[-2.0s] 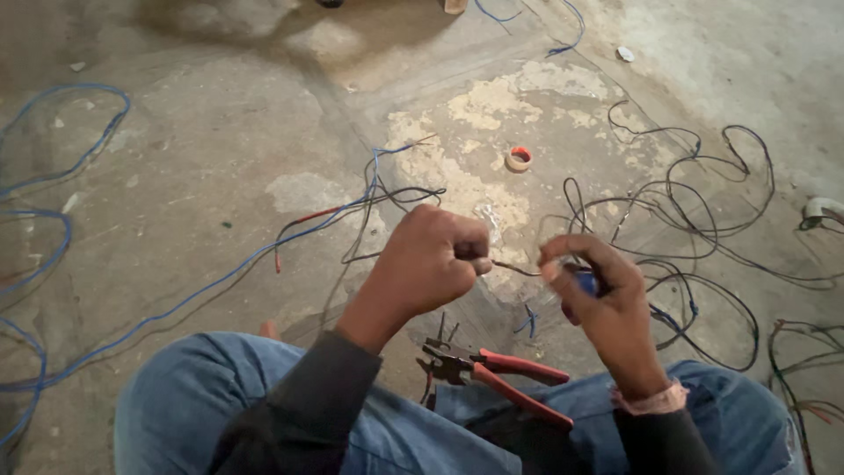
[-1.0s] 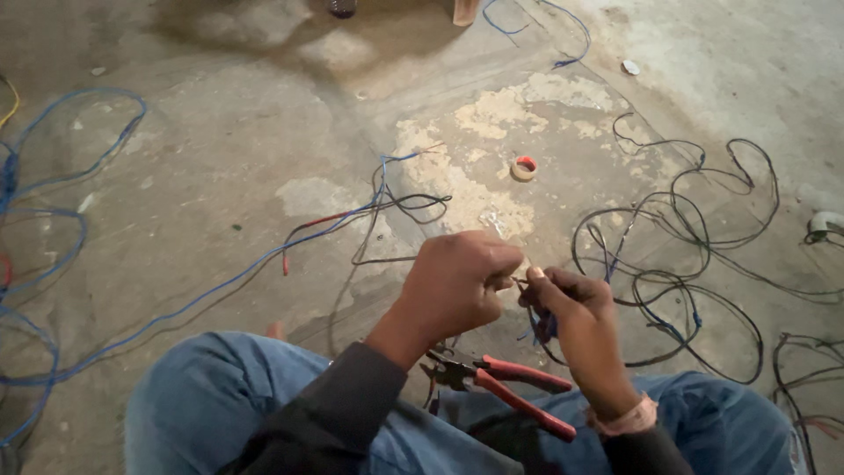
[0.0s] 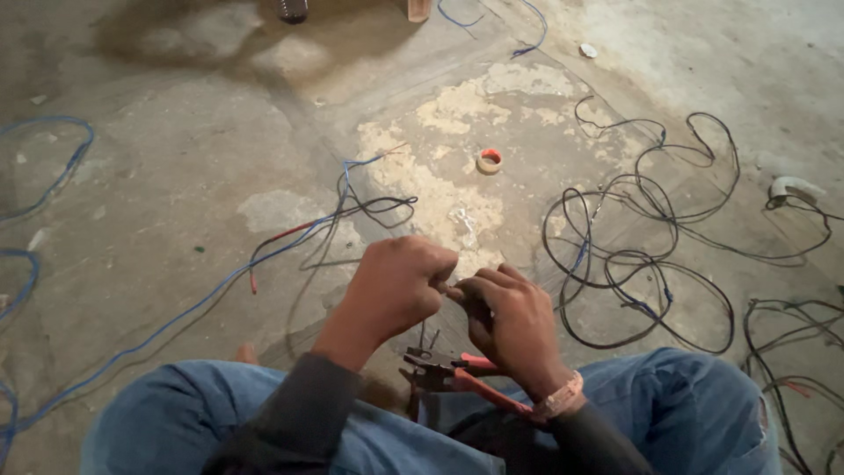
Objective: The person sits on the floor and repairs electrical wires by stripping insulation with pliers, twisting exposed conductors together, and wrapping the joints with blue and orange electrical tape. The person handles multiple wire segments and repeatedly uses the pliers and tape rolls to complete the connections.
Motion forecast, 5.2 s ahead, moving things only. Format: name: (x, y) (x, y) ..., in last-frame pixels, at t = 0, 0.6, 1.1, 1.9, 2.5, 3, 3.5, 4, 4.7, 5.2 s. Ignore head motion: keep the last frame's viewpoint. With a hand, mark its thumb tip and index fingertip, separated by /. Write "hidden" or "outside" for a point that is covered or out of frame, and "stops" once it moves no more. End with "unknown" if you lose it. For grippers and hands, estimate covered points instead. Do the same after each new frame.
black spliced wire: (447, 289) (452, 280) (469, 285) (486, 259) (488, 269) (466, 220) (468, 208) (475, 208) (476, 215) (492, 236)
blue tape roll with orange core: hidden hidden (503, 292) (529, 293) (515, 303) (505, 310) (471, 264) (470, 260) (470, 284) (481, 251)
left hand: (436, 289)/(433, 284) (440, 281)/(436, 279) (450, 296)/(457, 286) (453, 269)/(472, 258) (448, 270)/(465, 268) (447, 254)/(451, 248) (459, 266)/(463, 229) (455, 258)/(459, 217) (447, 257)/(449, 229) (461, 252)/(451, 238)
right hand: (462, 299)/(458, 291) (463, 290)/(460, 287) (466, 290)/(471, 283) (503, 265)/(503, 258) (506, 284)/(505, 262) (491, 324)/(506, 267) (478, 273)/(462, 271) (463, 292)/(469, 272) (473, 309)/(484, 301) (485, 271)/(477, 263)

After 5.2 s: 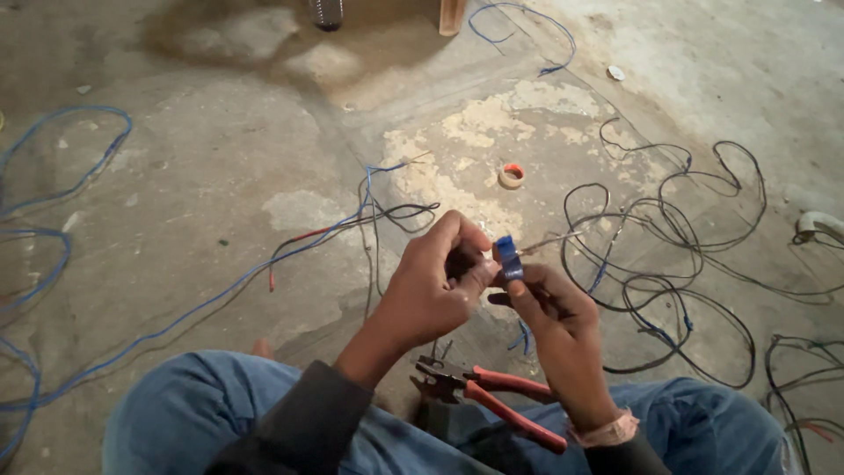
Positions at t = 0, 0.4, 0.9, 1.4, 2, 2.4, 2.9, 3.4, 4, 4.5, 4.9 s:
black spliced wire: (525, 251) (518, 242) (541, 275) (526, 256) (517, 283) (538, 263) (544, 286) (540, 276) (526, 272) (543, 278) (523, 284)
blue tape roll with orange core: (510, 265) (509, 271) (535, 252) (524, 287) (516, 302) (541, 288) (585, 281) (540, 287) (520, 300) (541, 256) (530, 281)
left hand: (492, 266)/(483, 251) (491, 256)/(488, 250) (520, 292)/(514, 281) (498, 261)/(488, 260) (490, 283)/(488, 278) (514, 270)/(514, 265) (533, 296)/(523, 295) (529, 283)/(513, 273) (497, 271)/(496, 274) (502, 313)/(522, 286) (503, 294)/(503, 278)
right hand: (514, 286)/(506, 277) (521, 296)/(511, 281) (543, 298)/(544, 259) (534, 280)/(543, 282) (497, 324)/(514, 308) (551, 290)/(569, 273) (597, 309)/(580, 285) (535, 297)/(579, 262) (534, 296)/(527, 317) (537, 316)/(545, 265) (527, 303)/(546, 279)

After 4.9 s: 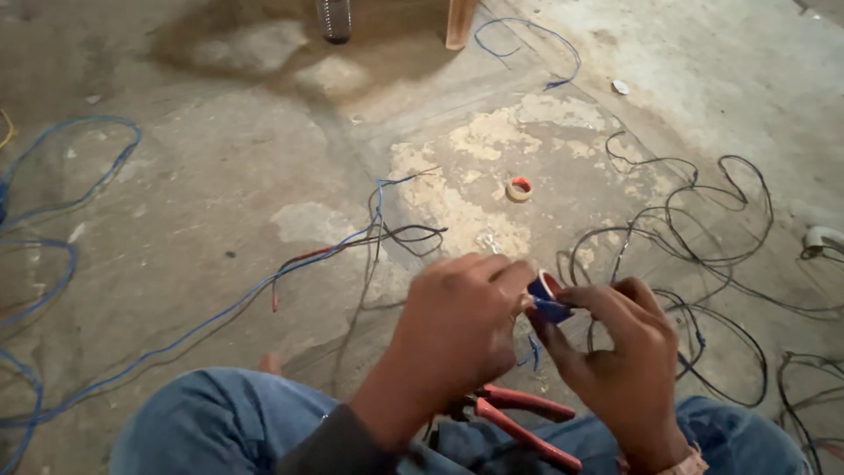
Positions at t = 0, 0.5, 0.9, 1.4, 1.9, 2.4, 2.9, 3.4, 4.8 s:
black spliced wire: (541, 302) (529, 294) (522, 295) (536, 317) (517, 322) (542, 311) (540, 318) (542, 308) (525, 282)
blue tape roll with orange core: (546, 298) (544, 311) (526, 316) (529, 324) (550, 338) (515, 286) (525, 348) (525, 342) (518, 304)
left hand: (520, 312)/(519, 296) (499, 303)/(498, 297) (505, 310)/(485, 302) (524, 330)/(522, 312) (516, 354)/(515, 336) (544, 305)/(516, 304) (524, 310)/(510, 306) (517, 349)/(525, 318) (514, 335)/(513, 289)
right hand: (543, 321)/(562, 297) (525, 311)/(589, 291) (518, 320)/(519, 326) (535, 332)/(537, 307) (566, 326)/(554, 310) (542, 328)/(546, 319) (546, 322)/(549, 297) (556, 313)/(551, 305) (518, 313)/(511, 317)

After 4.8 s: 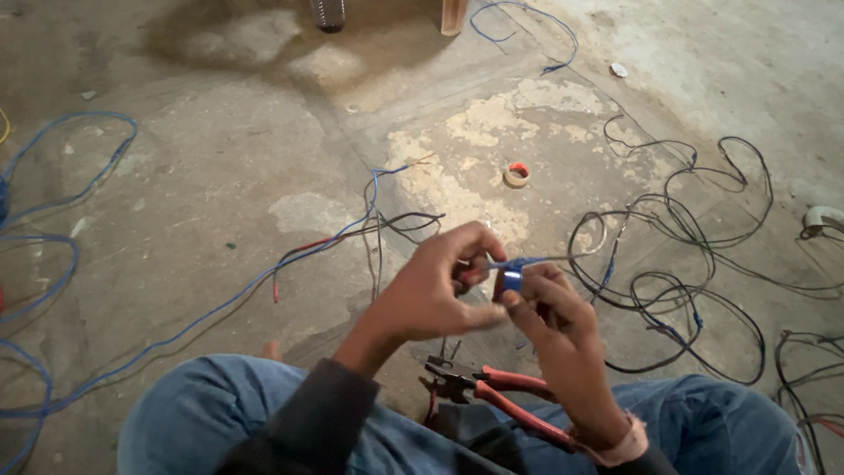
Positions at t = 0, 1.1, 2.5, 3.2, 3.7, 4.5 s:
black spliced wire: (514, 263) (531, 282) (466, 215) (441, 199) (477, 234) (511, 289)
blue tape roll with orange core: (509, 285) (517, 309) (471, 240) (445, 222) (482, 256) (500, 268)
blue tape roll with pale core: hidden hidden hidden (501, 272) (494, 296) (494, 296)
left hand: (504, 314)/(503, 270) (514, 278)/(514, 275) (443, 230)/(443, 233) (418, 216)/(418, 217) (460, 243)/(456, 244) (482, 302)/(480, 283)
right hand: (508, 294)/(502, 298) (527, 300)/(531, 296) (495, 361)/(497, 333) (519, 275)/(513, 271) (537, 270)/(518, 264) (504, 314)/(502, 273)

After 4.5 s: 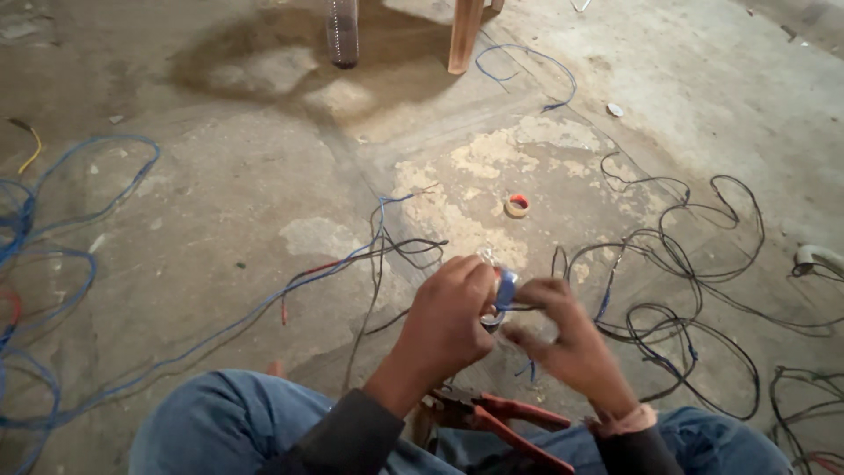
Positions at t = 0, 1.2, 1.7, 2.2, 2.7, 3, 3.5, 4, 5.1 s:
black spliced wire: (512, 307) (537, 304) (519, 321) (531, 297) (516, 295) (523, 311) (544, 309) (512, 303) (522, 305)
blue tape roll with orange core: (502, 288) (522, 315) (517, 352) (532, 329) (490, 258) (505, 327) (525, 282) (499, 286) (502, 323)
left hand: (485, 319)/(483, 300) (543, 363)/(526, 295) (494, 315)/(464, 325) (536, 306)/(520, 265) (519, 264)/(506, 287) (515, 297)/(498, 299) (545, 306)/(518, 332) (507, 264)/(490, 309) (502, 293)/(509, 293)
right hand: (505, 331)/(504, 293) (536, 313)/(523, 298) (541, 320)/(532, 312) (547, 306)/(531, 289) (534, 304)/(539, 326) (529, 315)/(538, 319) (534, 307)/(522, 303) (520, 306)/(525, 308) (531, 301)/(533, 305)

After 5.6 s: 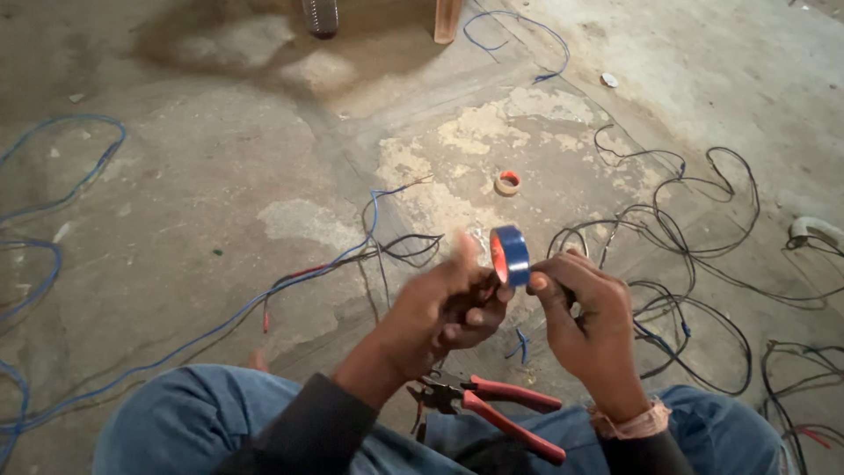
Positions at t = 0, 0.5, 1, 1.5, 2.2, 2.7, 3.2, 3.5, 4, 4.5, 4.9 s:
black spliced wire: (525, 277) (514, 290) (505, 243) (519, 279) (504, 253) (495, 264) (481, 287) (498, 277) (481, 280) (489, 296) (489, 273)
blue tape roll with orange core: (509, 255) (513, 325) (497, 274) (510, 253) (496, 279) (523, 238) (490, 291) (498, 266) (480, 310) (505, 307) (496, 299)
left hand: (462, 232)/(500, 302) (509, 254)/(490, 309) (469, 273)/(476, 270) (465, 302)/(485, 295) (468, 275)/(480, 260) (453, 286)/(466, 272) (476, 293)/(471, 280) (470, 278)/(467, 275) (455, 276)/(446, 270) (475, 293)/(483, 277) (477, 286)/(473, 275)
right hand: (535, 277)/(535, 282) (527, 288)/(530, 287) (512, 289)/(518, 278) (520, 322)/(521, 256) (501, 287)/(518, 271) (531, 312)/(526, 254) (489, 317)/(506, 294) (499, 291)/(525, 270) (497, 299)/(480, 295) (485, 321)/(506, 304) (500, 291)/(491, 294)

